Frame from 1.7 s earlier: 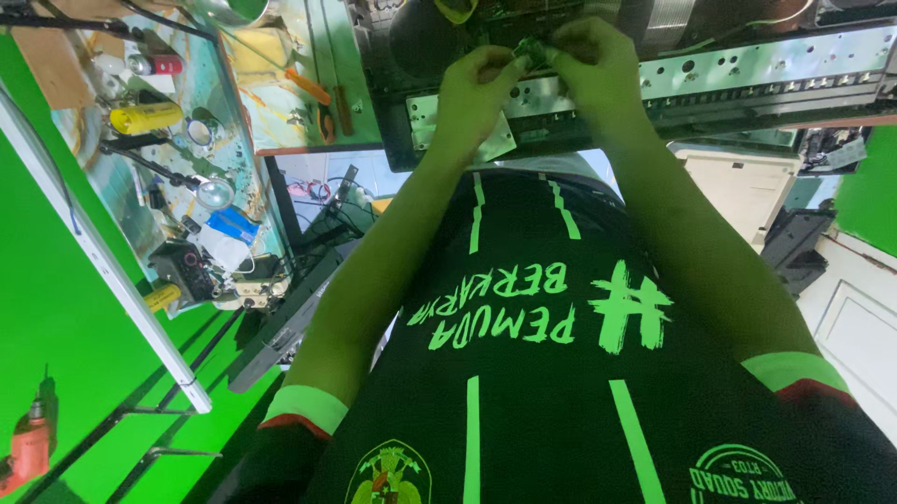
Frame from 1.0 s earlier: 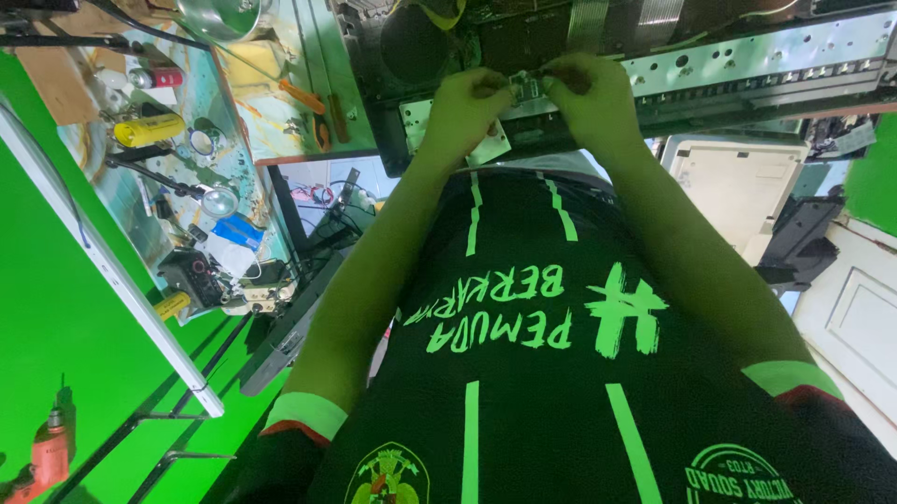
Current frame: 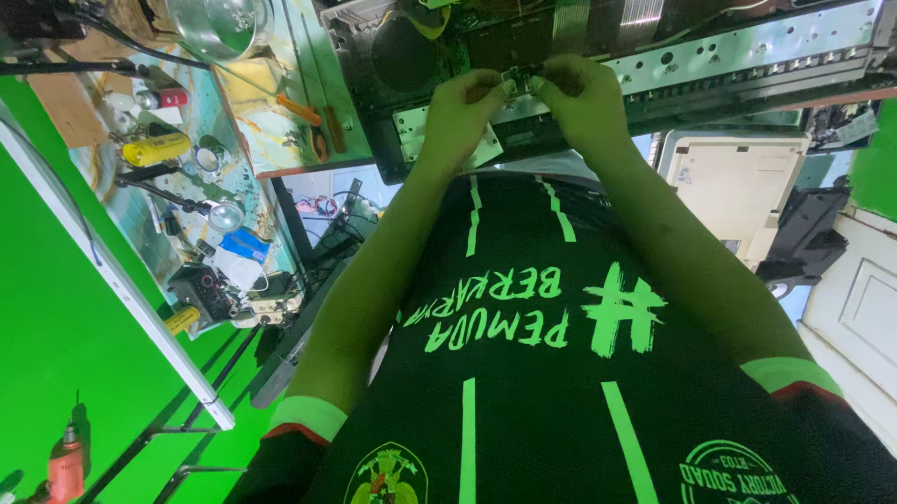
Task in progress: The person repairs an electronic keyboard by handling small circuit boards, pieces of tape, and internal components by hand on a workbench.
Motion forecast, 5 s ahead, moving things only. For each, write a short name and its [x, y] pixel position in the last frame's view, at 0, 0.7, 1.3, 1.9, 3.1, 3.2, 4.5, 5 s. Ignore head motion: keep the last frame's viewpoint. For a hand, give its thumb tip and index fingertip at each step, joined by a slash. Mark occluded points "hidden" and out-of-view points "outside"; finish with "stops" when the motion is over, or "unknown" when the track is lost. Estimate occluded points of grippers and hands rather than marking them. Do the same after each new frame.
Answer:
small clear-and-black display piece: [519, 81] [518, 84] [525, 114] [636, 65] [568, 52] [564, 50] outside outside
left hand: [508, 86]/[505, 78] [498, 89]/[500, 79] [509, 126]/[509, 111] [615, 80]/[608, 72] [563, 78]/[556, 67] [559, 75]/[553, 65] [577, 13]/[568, 11] outside
right hand: [535, 84]/[536, 74] [536, 92]/[532, 82] [541, 123]/[541, 115] [667, 66]/[661, 55] [596, 56]/[590, 46] [590, 54]/[583, 44] outside outside

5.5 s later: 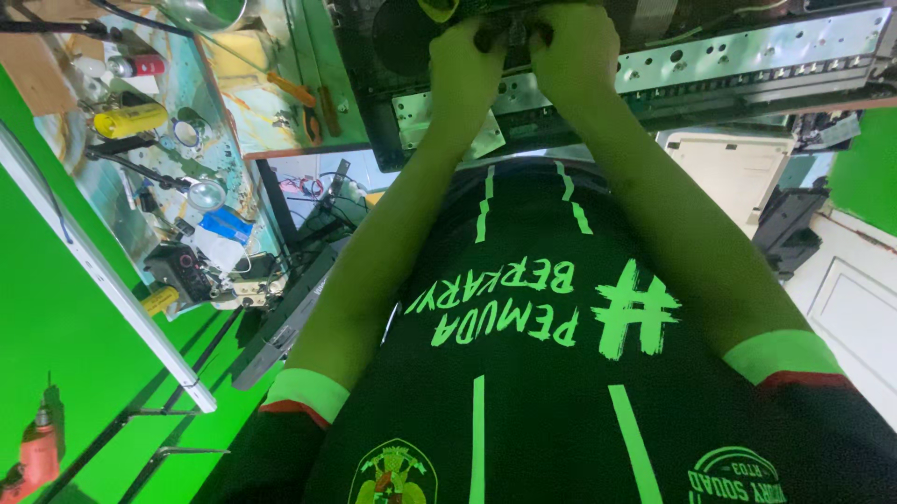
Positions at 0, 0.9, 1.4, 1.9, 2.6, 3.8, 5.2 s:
small clear-and-black display piece: [516, 34] [513, 30] [512, 21] [515, 17] [499, 28] hidden hidden
left hand: [504, 30]/[497, 16] [508, 30]/outside [500, 28]/outside [498, 24]/outside [492, 25]/[486, 1] [487, 33]/outside [499, 49]/[501, 4]
right hand: [538, 23]/[535, 8] [530, 23]/[533, 20] [530, 52]/[531, 25] [529, 53]/[530, 24] [521, 48]/[510, 23] [518, 46]/[523, 11] [525, 51]/[531, 36]

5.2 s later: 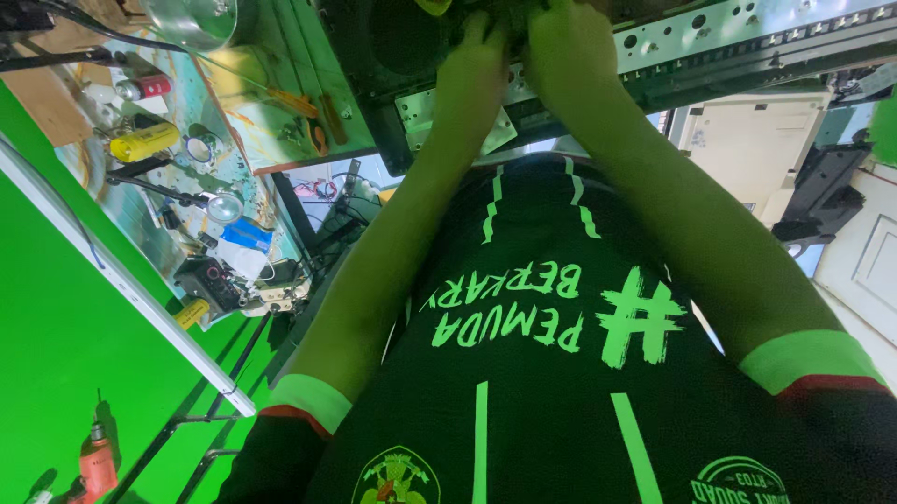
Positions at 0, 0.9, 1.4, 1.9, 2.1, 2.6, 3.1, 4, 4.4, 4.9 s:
small clear-and-black display piece: hidden hidden hidden hidden hidden [497, 69] [497, 91] [478, 84] [473, 76] [483, 80]
left hand: [505, 46]/outside [513, 29]/[514, 17] [478, 19]/outside [481, 36]/[487, 30] [490, 56]/[495, 66] [486, 89]/[482, 69] [482, 94]/[477, 83] [465, 87]/[466, 78] [463, 90]/[470, 75] [476, 95]/[473, 77]
right hand: [531, 46]/[537, 30] [542, 32]/[557, 32] [535, 28]/[541, 15] [547, 19]/outside [528, 71]/[518, 44] [529, 94]/[518, 41] [507, 90]/[503, 89] [498, 83]/[489, 72] [492, 80]/[489, 71] [499, 74]/[492, 69]

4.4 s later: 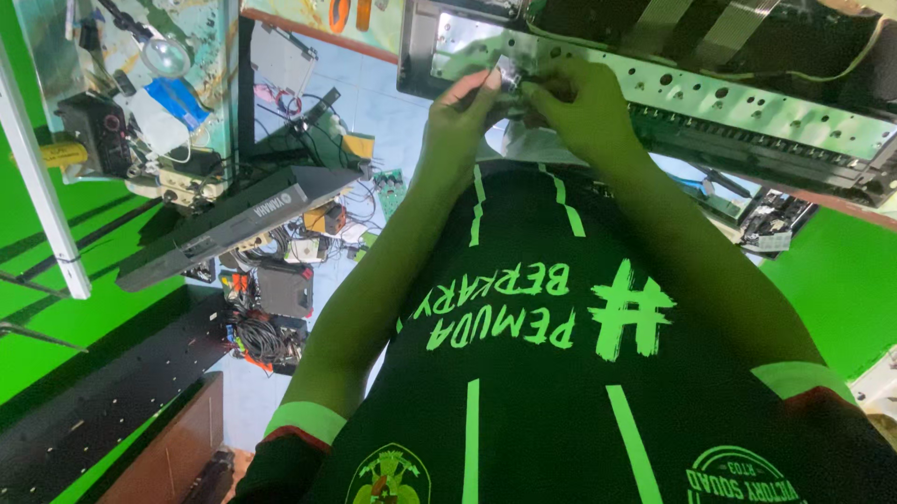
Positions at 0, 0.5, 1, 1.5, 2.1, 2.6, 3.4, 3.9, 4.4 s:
small clear-and-black display piece: [510, 77] [517, 85] [520, 86] [523, 88] [564, 63] hidden hidden hidden hidden
square metal plate with corner holes: [529, 126] [529, 126] [529, 126] [529, 126] [529, 126] [555, 69] [577, 63] [601, 17] [591, 21]
left hand: [496, 83]/[507, 75] [506, 94]/[509, 78] [506, 92]/[512, 73] [509, 87]/[514, 70] [525, 80]/[478, 73] [534, 77]/[525, 83] [556, 70]/[554, 51] [583, 24]/[576, 10] [573, 30]/[559, 6]
right hand: [526, 89]/[525, 81] [534, 87]/[529, 80] [537, 83]/[529, 79] [538, 83]/[533, 76] [580, 61]/[585, 51] [579, 73]/[570, 65] [594, 68]/[579, 64] [601, 21]/[602, 19] [586, 39]/[599, 37]

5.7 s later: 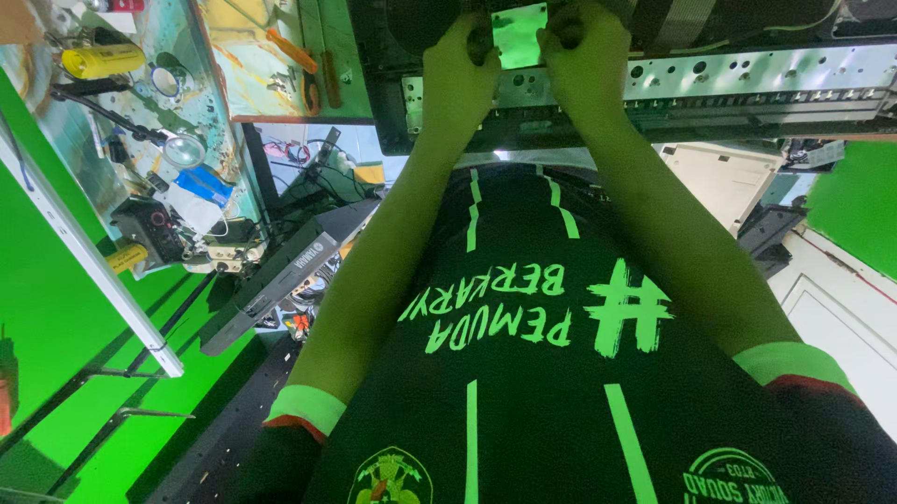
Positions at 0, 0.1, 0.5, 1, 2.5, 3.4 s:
square metal plate with corner holes: [520, 36] [519, 36] [515, 42] [520, 48] [529, 21] outside
left hand: [502, 40]/[488, 2] [498, 43]/[488, 7] [473, 40]/[460, 10] [504, 64]/[498, 46] [525, 46]/[523, 17] [529, 11]/outside
right hand: [540, 31]/[551, 23] [541, 32]/[552, 18] [538, 29]/[542, 13] [532, 26]/[534, 8] [535, 14]/outside [556, 10]/outside

